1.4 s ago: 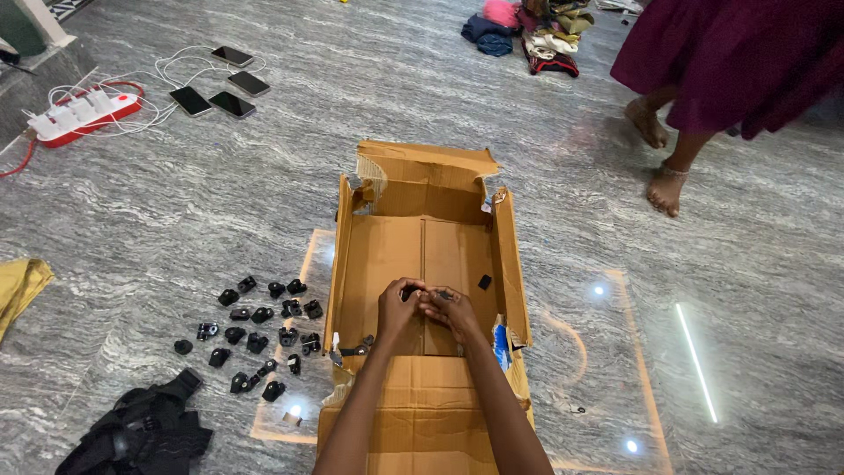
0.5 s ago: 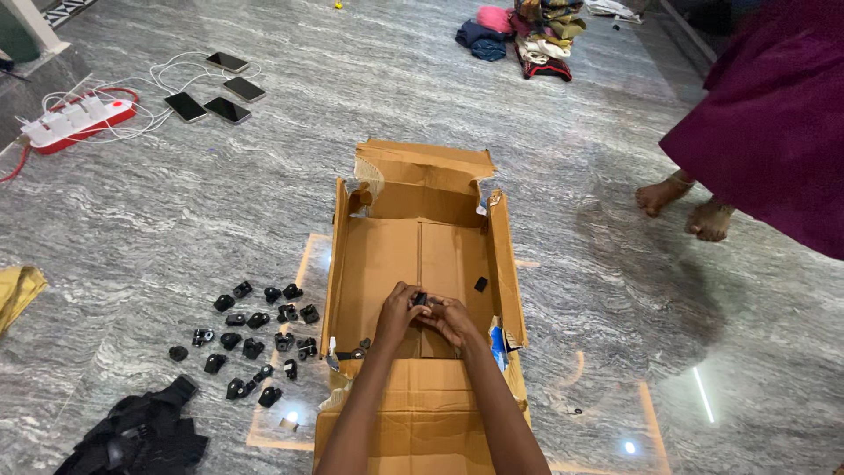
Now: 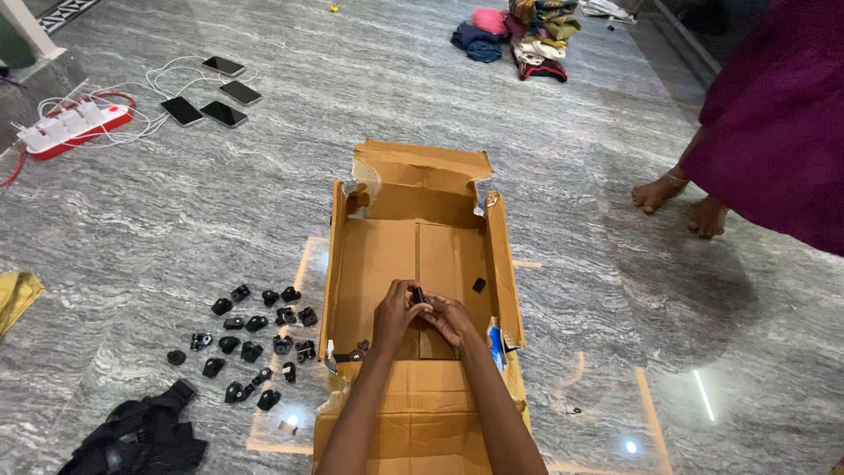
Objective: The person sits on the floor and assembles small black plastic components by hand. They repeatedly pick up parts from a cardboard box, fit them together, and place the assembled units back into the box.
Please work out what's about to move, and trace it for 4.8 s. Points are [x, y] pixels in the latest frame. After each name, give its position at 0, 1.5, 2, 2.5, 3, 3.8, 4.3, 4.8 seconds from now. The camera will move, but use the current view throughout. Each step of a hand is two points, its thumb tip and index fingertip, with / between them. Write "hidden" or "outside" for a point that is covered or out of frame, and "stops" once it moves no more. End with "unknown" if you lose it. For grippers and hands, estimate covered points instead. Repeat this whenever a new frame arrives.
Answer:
left hand: [430, 307]/[414, 287] [429, 307]/[423, 286] [428, 308]/[427, 287] [421, 301]/[424, 279] stops

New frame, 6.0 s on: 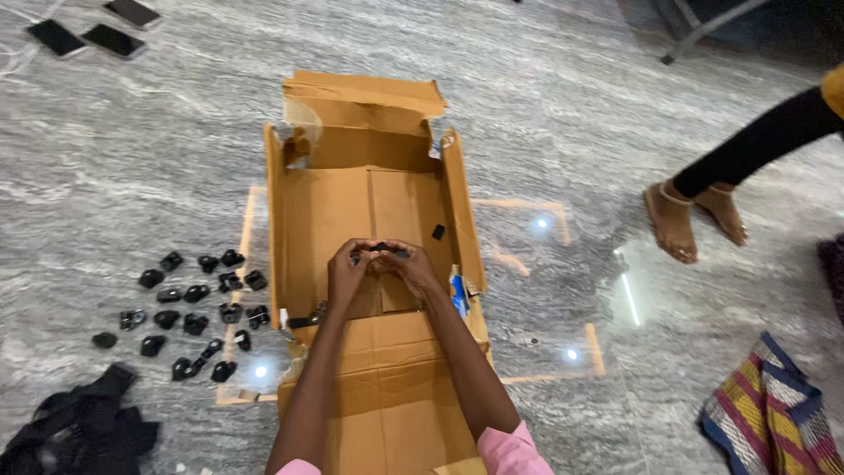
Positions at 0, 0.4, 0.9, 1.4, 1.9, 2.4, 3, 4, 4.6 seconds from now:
black plastic mount: [381, 248] [379, 250] [380, 251] [394, 258] [399, 264] [393, 265] [389, 256] [387, 269] [388, 270]
left hand: [376, 252]/[371, 244] [378, 255]/[370, 248] [371, 253]/[371, 245] [389, 255]/[385, 254] [398, 266]/[391, 261] [384, 267]/[381, 256] [380, 258]/[375, 253] [379, 274]/[374, 267] [378, 274]/[373, 267]
right hand: [384, 253]/[381, 245] [385, 251]/[381, 247] [383, 252]/[382, 250] [398, 258]/[391, 253] [405, 262]/[400, 261] [396, 268]/[395, 259] [396, 262]/[394, 259] [387, 270]/[384, 263] [385, 270]/[382, 267]

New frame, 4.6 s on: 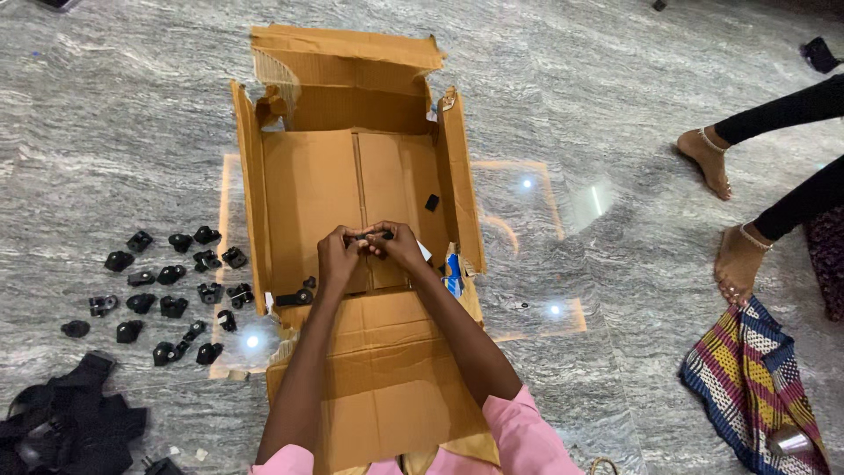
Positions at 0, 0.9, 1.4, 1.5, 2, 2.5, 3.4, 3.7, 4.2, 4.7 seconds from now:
black plastic mount: [372, 236] [371, 233] [370, 223] [365, 221] [375, 220] [372, 230] [371, 227] [361, 236] [345, 249] hidden
small black plastic clip piece: hidden hidden hidden hidden [348, 236] [343, 228] [360, 224] [353, 222] [331, 218] [365, 223]
left hand: [362, 241]/[356, 233] [356, 238]/[354, 233] [358, 226]/[356, 223] [358, 224]/[357, 221] [347, 236]/[351, 218] [357, 231]/[353, 219] [364, 230]/[360, 217] [354, 227]/[349, 215] [336, 222]/[327, 208] [364, 230]/[363, 216]
right hand: [369, 236]/[366, 233] [370, 235]/[368, 231] [370, 227]/[366, 218] [368, 231]/[364, 215] [380, 222]/[376, 216] [373, 235]/[371, 227] [373, 231]/[370, 216] [411, 209]/[420, 195] [400, 212]/[404, 195] [374, 225]/[375, 216]

